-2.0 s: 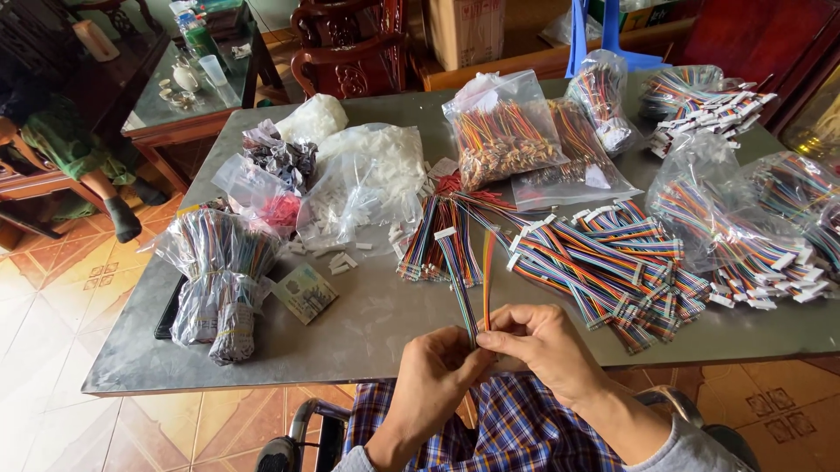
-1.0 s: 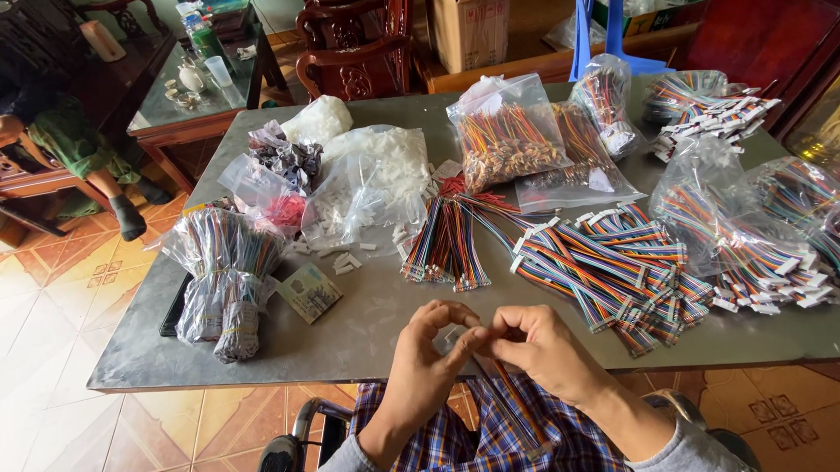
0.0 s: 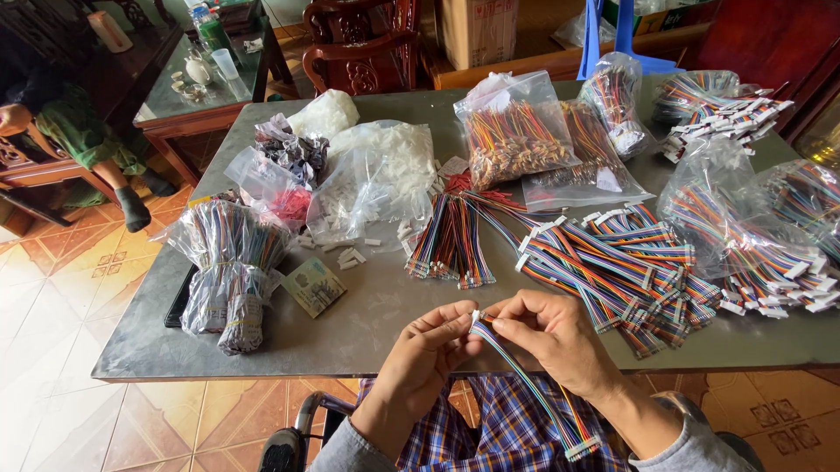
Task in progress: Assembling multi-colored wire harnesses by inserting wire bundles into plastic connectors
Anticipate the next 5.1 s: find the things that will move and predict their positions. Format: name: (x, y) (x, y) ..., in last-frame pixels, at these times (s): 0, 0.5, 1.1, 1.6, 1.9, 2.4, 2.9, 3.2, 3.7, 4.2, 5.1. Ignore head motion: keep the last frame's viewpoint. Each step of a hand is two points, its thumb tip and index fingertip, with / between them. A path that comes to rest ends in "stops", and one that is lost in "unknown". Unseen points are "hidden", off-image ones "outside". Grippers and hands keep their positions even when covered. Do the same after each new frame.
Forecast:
rainbow ribbon wire harness: (535, 383) (539, 385) (507, 341) (504, 344) (509, 348) (498, 338) (597, 256) hidden hidden hidden hidden
rainbow ribbon wire harness: hidden hidden hidden hidden hidden hidden (469, 241) (481, 236) (468, 267) (518, 289) (501, 286)
left hand: (467, 318)/(474, 310) (468, 321)/(479, 314) (476, 329)/(475, 312) (477, 331)/(476, 312) (478, 328)/(478, 313) (480, 330)/(479, 318) (457, 309)/(457, 294) (456, 309)/(458, 299) (473, 315)/(463, 298) (496, 352)/(498, 349) (494, 344)/(496, 350)
right hand: (495, 323)/(498, 333) (494, 324)/(497, 336) (490, 328)/(486, 330) (489, 326)/(488, 335) (491, 321)/(499, 341) (487, 325)/(498, 340) (478, 276)/(502, 266) (495, 251)/(497, 239) (476, 315)/(479, 314) (496, 309)/(520, 327) (488, 337)/(477, 334)

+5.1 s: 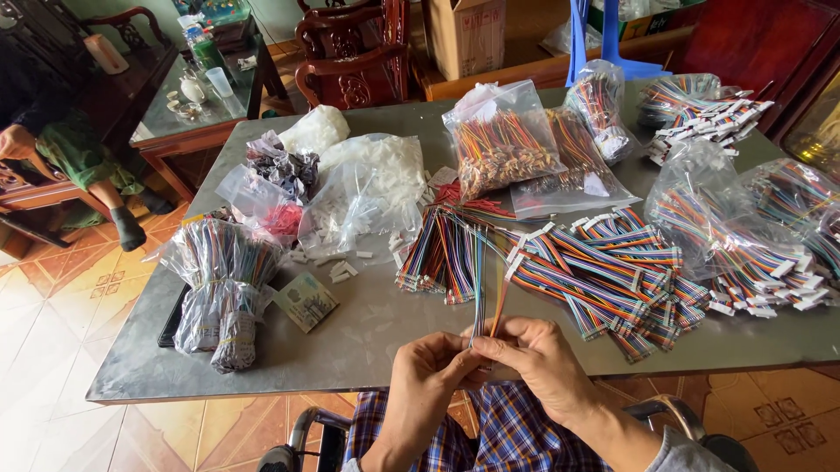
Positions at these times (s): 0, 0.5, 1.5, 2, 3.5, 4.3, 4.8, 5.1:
rainbow ribbon wire harness: (487, 291) (505, 308) (505, 395) (521, 402) (531, 362) (496, 341) (493, 336) (498, 334)
left hand: (481, 348)/(484, 355) (494, 369)/(490, 375) (486, 327)/(482, 336) (494, 332)/(489, 339) (391, 298)/(382, 303) (457, 321)/(465, 308) (461, 323)/(467, 312) (463, 325)/(469, 313)
right hand: (476, 342)/(465, 339) (484, 331)/(480, 325) (477, 337)/(494, 359) (490, 347)/(501, 362) (487, 328)/(491, 338) (477, 336)/(485, 347) (478, 338)/(490, 355) (478, 337)/(493, 360)

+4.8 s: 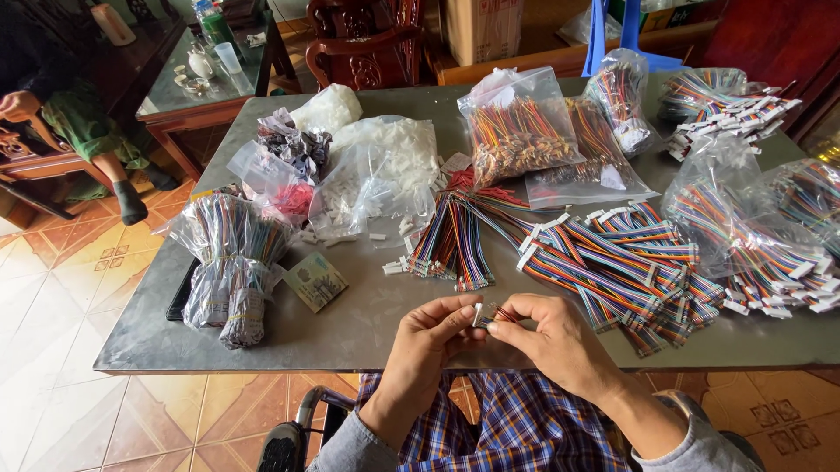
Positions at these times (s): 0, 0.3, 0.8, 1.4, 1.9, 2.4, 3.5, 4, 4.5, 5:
rainbow ribbon wire harness: (505, 325) (510, 324) (541, 358) (508, 325) (504, 320) (505, 320) (516, 333) (515, 343) stops
left hand: (473, 311)/(479, 300) (475, 313)/(481, 301) (475, 323)/(484, 304) (475, 320)/(477, 308) (475, 318)/(478, 306) (473, 316)/(478, 301) (468, 312)/(473, 291) (477, 319)/(477, 299) (479, 322)/(482, 300) (483, 326)/(486, 307)
right hand: (490, 326)/(501, 343) (490, 325)/(504, 348) (496, 328)/(506, 343) (487, 324)/(485, 325) (487, 315)/(489, 331) (492, 317)/(494, 332) (491, 316)/(493, 324) (487, 319)/(491, 333) (486, 329)/(501, 340) (492, 331)/(512, 342)

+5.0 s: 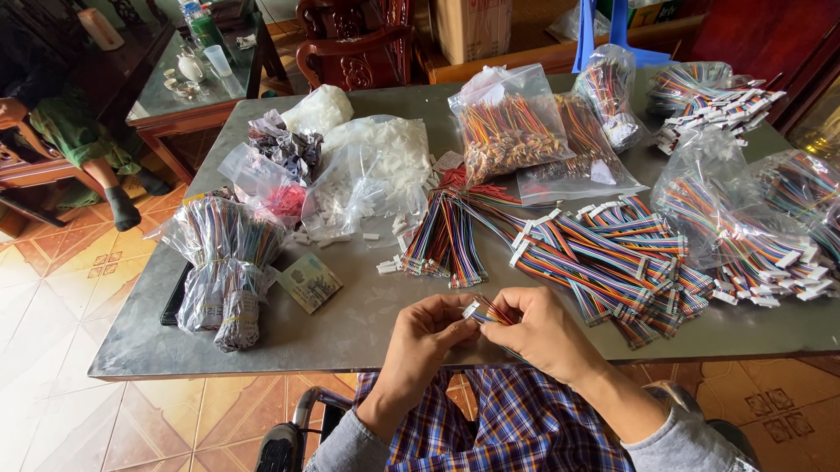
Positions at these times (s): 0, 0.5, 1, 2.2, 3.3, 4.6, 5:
rainbow ribbon wire harness: (507, 334) (497, 322) (501, 321) (518, 350) (470, 282) (506, 384) (510, 388)
left hand: (475, 322)/(478, 303) (467, 314)/(475, 300) (463, 305)/(472, 318) (462, 298)/(459, 322) (495, 337)/(492, 358) (476, 317)/(475, 321) (470, 314)/(473, 326)
right hand: (485, 326)/(505, 336) (478, 320)/(485, 335) (478, 323)/(480, 334) (472, 321)/(482, 326) (477, 331)/(478, 333) (481, 330)/(488, 340) (477, 333)/(480, 343)

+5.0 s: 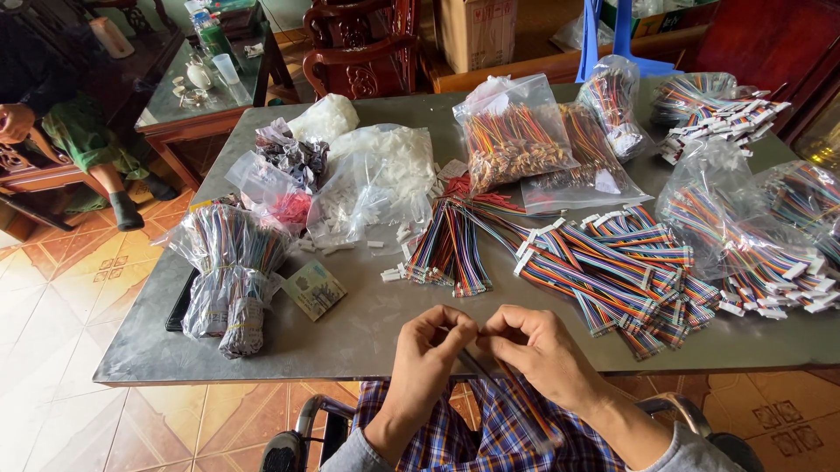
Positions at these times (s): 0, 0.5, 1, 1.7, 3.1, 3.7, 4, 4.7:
rainbow ribbon wire harness: (513, 397) (537, 371) (536, 386) (541, 389) (506, 348) (524, 371) (520, 378) (514, 391)
left hand: (474, 323)/(476, 334) (472, 335)/(476, 329) (464, 321)/(473, 311) (473, 325)/(478, 316) (473, 327)/(474, 313) (473, 324)/(470, 306) (471, 325)/(471, 309) (472, 327)/(473, 314)
right hand: (480, 341)/(483, 351) (496, 322)/(499, 335) (494, 325)/(498, 339) (493, 327)/(499, 342) (488, 325)/(500, 345) (485, 325)/(489, 338) (484, 328)/(492, 347) (479, 340)/(489, 346)

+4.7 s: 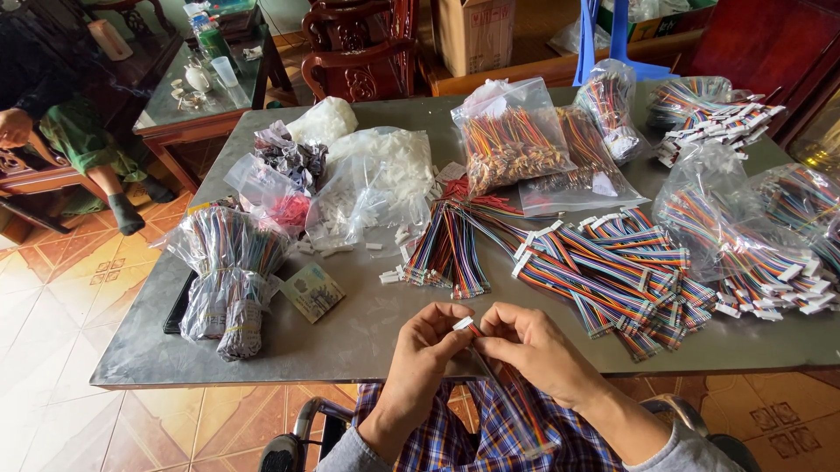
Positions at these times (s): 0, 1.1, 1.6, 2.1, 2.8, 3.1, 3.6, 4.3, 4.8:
rainbow ribbon wire harness: (512, 392) (523, 380) (526, 379) (497, 340) (488, 333) (486, 334) (563, 255) hidden hidden
white plastic connector: (463, 324) (466, 321) (465, 320) (465, 319) (467, 318) (469, 323) (528, 237) hidden hidden
left hand: (469, 329)/(471, 315) (467, 331)/(470, 313) (468, 330)/(470, 313) (467, 329)/(468, 313) (470, 327)/(469, 316) (475, 330)/(471, 323) (462, 310)/(461, 294) stops
right hand: (476, 342)/(487, 347) (481, 332)/(495, 345) (479, 328)/(489, 343) (479, 327)/(489, 344) (478, 322)/(484, 335) (478, 325)/(483, 337) (516, 244)/(519, 234) (502, 209)/(496, 205) (458, 280)/(483, 265)

